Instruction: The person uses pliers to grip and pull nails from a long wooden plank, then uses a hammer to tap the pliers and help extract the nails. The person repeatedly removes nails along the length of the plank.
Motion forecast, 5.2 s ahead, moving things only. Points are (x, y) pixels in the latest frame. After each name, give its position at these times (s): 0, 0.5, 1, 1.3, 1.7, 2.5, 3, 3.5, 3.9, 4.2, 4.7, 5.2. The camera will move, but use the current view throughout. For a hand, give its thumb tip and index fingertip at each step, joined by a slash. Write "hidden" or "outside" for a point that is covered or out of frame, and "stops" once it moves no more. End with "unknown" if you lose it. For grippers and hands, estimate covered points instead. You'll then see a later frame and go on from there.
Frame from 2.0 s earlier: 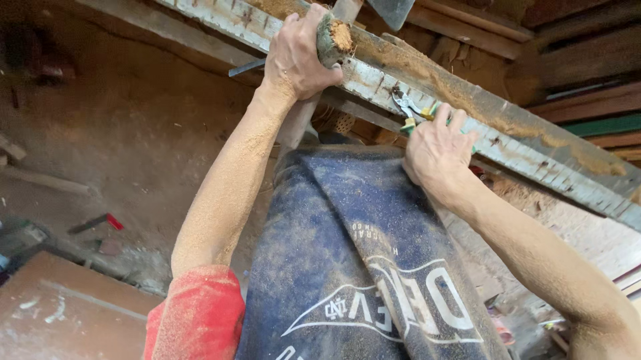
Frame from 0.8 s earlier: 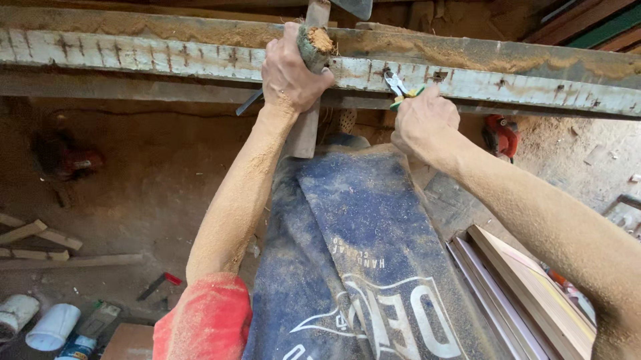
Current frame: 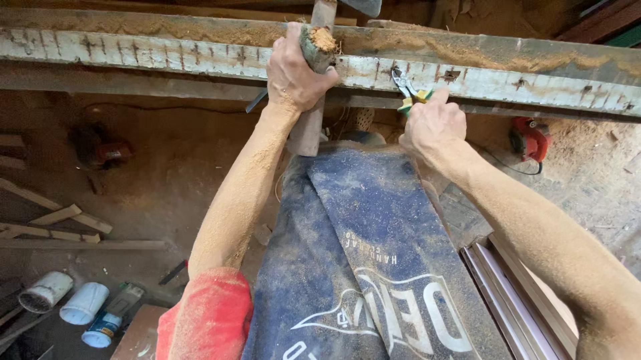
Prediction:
green and yellow pliers: (411, 94) (397, 120) (395, 91) (384, 89) (399, 103) hidden hidden hidden hidden hidden (354, 144) (354, 144)
wooden-handled hatchet hammer: (319, 65) (311, 68) (305, 41) (306, 75) (324, 84) (391, 160) (337, 134) (307, 135) (310, 139) (310, 133) (315, 129) (320, 114)
chisel with frayed handle: (297, 62) (291, 62) (280, 80) (282, 119) (283, 120) (238, 133) (199, 129) (191, 130) (197, 125) (199, 124) (186, 111) (217, 91)
left hand: (323, 63)/(301, 33) (320, 64)/(289, 23) (302, 76)/(282, 49) (306, 110)/(278, 88) (320, 121)/(293, 84) (259, 133)/(247, 74) (212, 123)/(189, 68) (203, 116)/(183, 72) (208, 116)/(187, 69) (213, 119)/(188, 69) (212, 88)/(201, 63) (254, 115)/(262, 108)
right hand: (420, 132)/(432, 125) (403, 151)/(395, 148) (412, 119)/(414, 97) (394, 112)/(403, 92) (385, 125)/(391, 109) (398, 142)/(395, 138) (337, 117)/(335, 112) (300, 110)/(303, 110) (304, 110)/(302, 114) (303, 108)/(301, 112) (304, 107)/(300, 108) (314, 88)/(294, 90)

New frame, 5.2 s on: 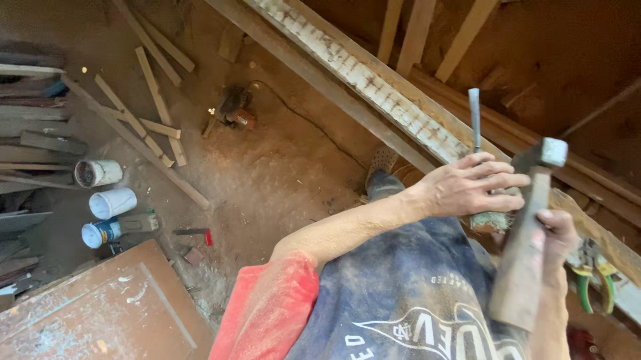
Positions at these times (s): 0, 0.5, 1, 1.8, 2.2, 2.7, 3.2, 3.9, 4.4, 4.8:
green and yellow pliers: (593, 272) (593, 272) (605, 275) (606, 281) (626, 293) (627, 305) (594, 297) (509, 230) (451, 206) (429, 199)
wooden-handled hatchet hammer: (529, 230) (536, 244) (620, 291) (621, 300) (627, 316) (621, 329) (590, 322) (535, 229) (478, 210) (456, 206)
chisel with frayed handle: (482, 170) (509, 200) (573, 265) outside hidden hidden hidden hidden hidden hidden
long white-painted wooden plank: (426, 130) (426, 130) (481, 196) (480, 202) (482, 210) (497, 210) (493, 185) (433, 118) stops
left hand: (496, 201)/(516, 201) (506, 216)/(549, 237) (459, 208)/(502, 174) (458, 202)/(483, 178) (468, 220)/(490, 194) (465, 216)/(490, 179) (474, 198)/(495, 162) (421, 145)/(415, 104) (334, 56)/(302, 26) (337, 59)/(307, 27)
right hand: (544, 211)/(512, 200) (551, 231)/(523, 208) (589, 283)/(636, 286) (589, 298)/(626, 298) (601, 302)/(624, 300) (598, 310)/(618, 305) (570, 307)/(582, 300) (504, 242)/(522, 229) (455, 219)/(472, 204) (435, 212)/(451, 200)

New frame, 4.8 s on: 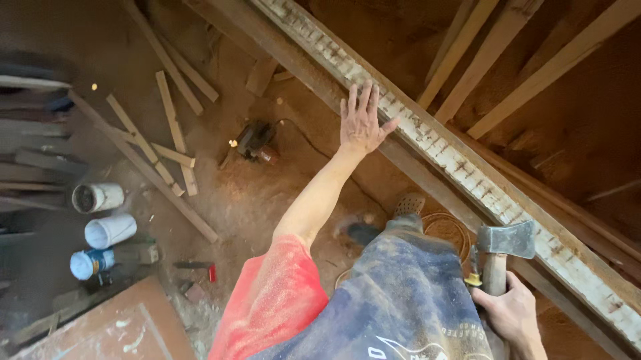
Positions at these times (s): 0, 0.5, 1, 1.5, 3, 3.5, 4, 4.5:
green and yellow pliers: (473, 279) (440, 261) (392, 216) (344, 161) (345, 172) (353, 180) (379, 198) (408, 228)
wooden-handled hatchet hammer: (495, 288) (446, 282) (397, 237) (354, 177) (350, 190) (355, 201) (365, 216) (388, 239)
long white-painted wooden plank: (481, 190) (481, 190) (481, 190) (481, 190) (481, 190) (481, 190) (481, 190) (465, 172)
left hand: (397, 120)/(374, 85) (398, 132)/(381, 97) (368, 132)/(365, 108) (309, 82)/(288, 42) (288, 51)/(269, 20) (310, 92)/(300, 55) (345, 151)/(360, 120) (397, 142)/(431, 111)
right hand: (474, 291)/(488, 279) (433, 269)/(443, 263) (382, 222)/(396, 216) (335, 167)/(351, 162) (334, 181)/(350, 177) (340, 185)/(358, 180) (368, 200)/(379, 199) (403, 228)/(401, 225)

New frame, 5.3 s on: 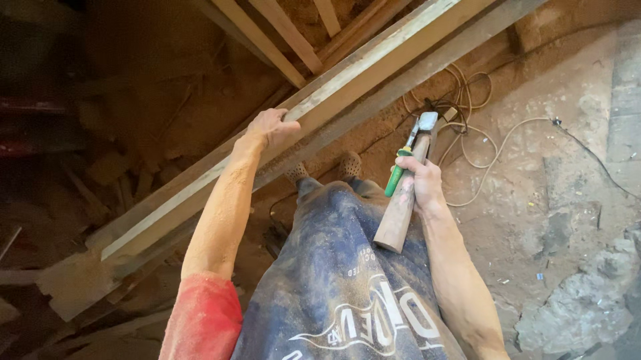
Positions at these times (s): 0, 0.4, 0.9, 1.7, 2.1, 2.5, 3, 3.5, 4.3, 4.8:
green and yellow pliers: (404, 154) (401, 152) (396, 149) (399, 157) (350, 146) (339, 137) (341, 139) (355, 100) (349, 102) (354, 98)
wooden-handled hatchet hammer: (409, 180) (404, 179) (401, 174) (403, 184) (368, 169) (356, 168) (357, 168) (376, 129) (368, 129) (376, 125)
chisel with frayed handle: hidden hidden hidden hidden hidden hidden (384, 185) (460, 128) (451, 128) (465, 126)
long white-painted wooden plank: (356, 80) (358, 71) (417, 40) (378, 68) (447, 80) stops
left hand: (296, 128)/(287, 114) (300, 133)/(282, 115) (315, 147)/(302, 126) (311, 144)/(299, 127) (373, 147)/(374, 143) (359, 151)/(371, 137) (362, 152)/(371, 131) (375, 109)/(382, 104) (368, 109)/(375, 109) (373, 106)/(380, 105)
right hand: (402, 158)/(401, 156) (397, 158)/(397, 158) (392, 154)/(393, 154) (395, 162)/(396, 164) (354, 162)/(361, 150) (339, 167)/(356, 148) (377, 163)/(378, 148) (456, 121)/(455, 116) (445, 115)/(446, 112) (451, 108)/(452, 110)

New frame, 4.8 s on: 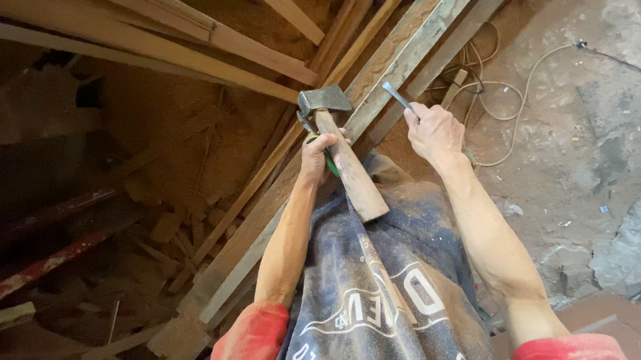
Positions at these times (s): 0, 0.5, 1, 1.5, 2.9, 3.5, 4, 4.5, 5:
green and yellow pliers: (312, 137) (311, 139) (310, 139) (316, 137) (422, 101) hidden hidden hidden hidden
wooden-handled hatchet hammer: (343, 152) (341, 154) (341, 154) (345, 155) (486, 133) (478, 127) (386, 132) (360, 152) (456, 93)
chisel with frayed handle: (429, 122) (429, 125) (429, 127) (389, 148) (456, 145) (451, 141) (372, 158) (277, 207) (353, 75)
long white-painted wooden plank: (399, 75) (399, 75) (399, 75) (399, 75) (399, 75) (352, 72) (304, 113) stops
left hand: (332, 138)/(340, 131) (331, 139)/(341, 133) (331, 141)/(341, 134) (340, 138)/(340, 127) (434, 112)/(415, 97) (317, 153)/(307, 133) (367, 176)/(339, 160) (301, 195)/(283, 192) (376, 66)/(358, 55)
right hand: (407, 112)/(412, 109) (408, 116)/(412, 115) (409, 115)/(412, 114) (364, 150)/(379, 111) (486, 133)/(478, 109) (477, 131)/(461, 102) (384, 149)/(370, 106) (350, 165)/(344, 123) (437, 79)/(436, 52)

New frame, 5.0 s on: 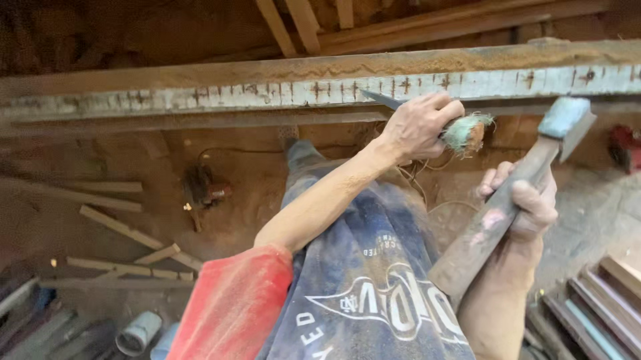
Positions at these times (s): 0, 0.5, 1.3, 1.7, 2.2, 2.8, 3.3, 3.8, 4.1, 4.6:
wooden-handled hatchet hammer: (511, 198) (482, 172) (491, 163) (499, 161) (572, 167) (483, 154) (486, 154) (516, 160) (450, 64) (460, 4)
chisel with frayed handle: (431, 118) (332, 136) (398, 104) (387, 99) (380, 96) (382, 98) (390, 83) (314, 80) (257, 79) (269, 81)
left hand: (448, 130)/(457, 111) (343, 128)/(340, 83) (434, 115)/(421, 86) (412, 91)/(404, 82) (409, 86)/(395, 77) (422, 86)/(406, 81) (421, 78)/(409, 71) (353, 61)/(321, 56) (265, 43)/(271, 64) (280, 47)/(286, 67)
right hand: (518, 179)/(519, 163) (462, 172)/(478, 149) (483, 148)/(501, 122) (476, 150)/(502, 133) (550, 130)/(551, 125) (481, 153)/(495, 135) (452, 152)/(465, 129) (484, 152)/(496, 132) (408, 60)/(416, 29) (332, 10)/(345, 9)

